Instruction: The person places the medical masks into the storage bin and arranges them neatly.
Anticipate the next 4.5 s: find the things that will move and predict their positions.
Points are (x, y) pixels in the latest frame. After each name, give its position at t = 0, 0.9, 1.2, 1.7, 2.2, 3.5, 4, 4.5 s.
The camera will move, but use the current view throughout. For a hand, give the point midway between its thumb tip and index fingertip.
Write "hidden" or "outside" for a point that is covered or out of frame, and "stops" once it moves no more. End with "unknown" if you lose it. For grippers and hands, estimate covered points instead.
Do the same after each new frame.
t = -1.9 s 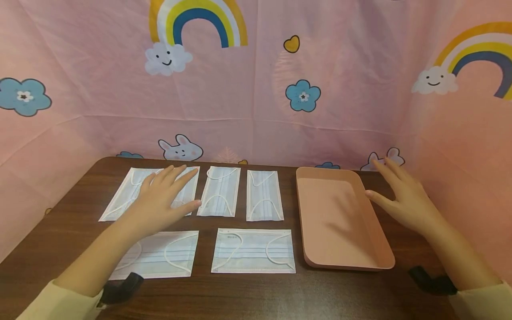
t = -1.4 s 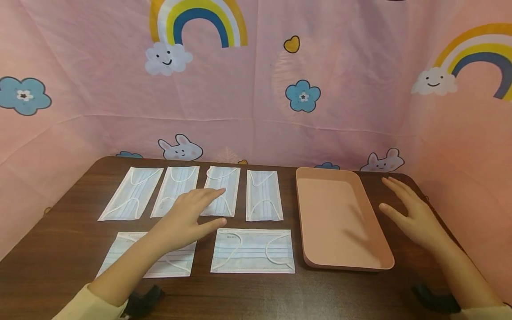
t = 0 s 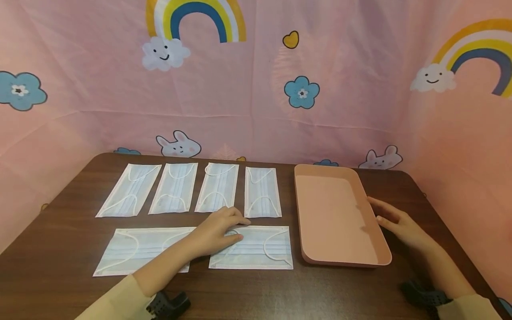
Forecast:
light blue medical mask: (252, 247) (251, 248) (254, 250) (254, 242) (257, 226) (311, 198) (328, 202) (337, 206)
left hand: (239, 230) (244, 232) (243, 236) (242, 228) (243, 212) (293, 190) (313, 194) (322, 199)

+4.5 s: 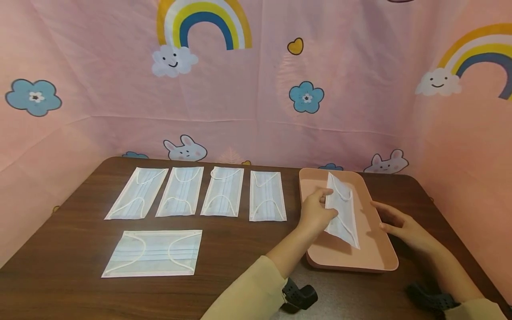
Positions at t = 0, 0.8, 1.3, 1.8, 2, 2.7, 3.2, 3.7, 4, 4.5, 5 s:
light blue medical mask: (342, 210) (348, 222) (350, 225) (350, 225) (350, 225) (350, 226) (355, 231) stops
left hand: (327, 202) (333, 213) (332, 221) (333, 223) (333, 223) (339, 212) (315, 191) (277, 176) (263, 178) (250, 182) (254, 190)

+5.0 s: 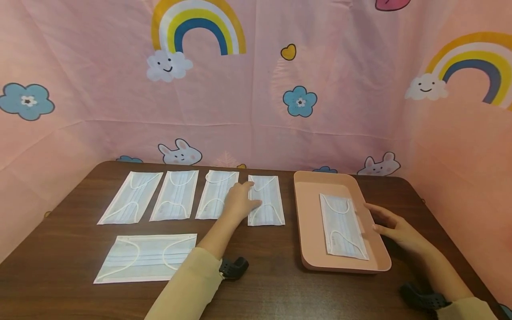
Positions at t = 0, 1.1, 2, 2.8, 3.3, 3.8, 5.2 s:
light blue medical mask: (266, 200) (266, 200) (268, 195) (291, 185) (319, 196) (336, 208) (345, 225)
left hand: (249, 192) (251, 196) (253, 189) (274, 179) (303, 190) (321, 201) (327, 223)

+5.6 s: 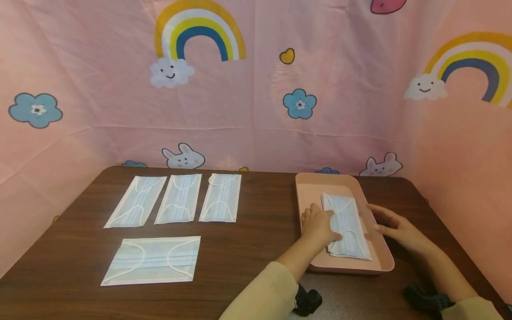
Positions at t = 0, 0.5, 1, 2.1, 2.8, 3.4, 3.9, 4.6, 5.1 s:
left hand: (331, 225) (332, 214) (327, 203) (254, 221) (201, 232) (168, 241) (157, 241) (158, 249) (158, 250)

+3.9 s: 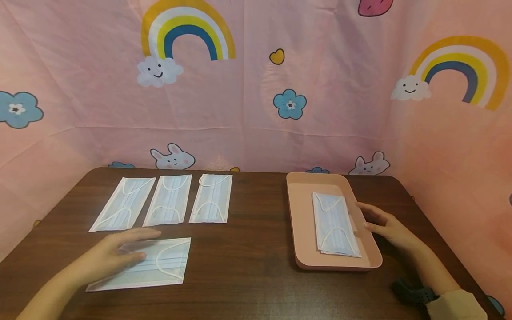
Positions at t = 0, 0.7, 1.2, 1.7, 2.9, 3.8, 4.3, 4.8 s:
light blue medical mask: (143, 264) (142, 263) (142, 265) (146, 268) (195, 239) (226, 207) (250, 202) (281, 198)
left hand: (146, 244) (147, 252) (147, 253) (147, 253) (187, 224) (214, 198) (238, 192) (269, 189)

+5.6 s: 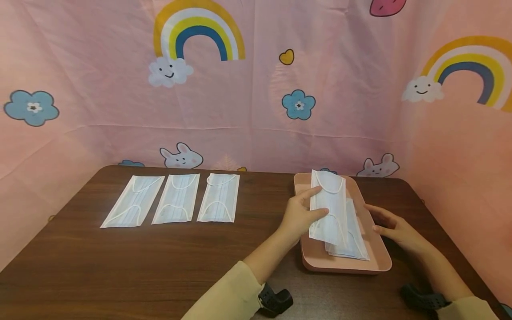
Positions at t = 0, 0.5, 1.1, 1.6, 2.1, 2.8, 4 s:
light blue medical mask: (328, 207) (339, 216) (344, 221) (344, 224) stops
left hand: (318, 199) (329, 205) (330, 214) (330, 221) (330, 226) (334, 216) (291, 194)

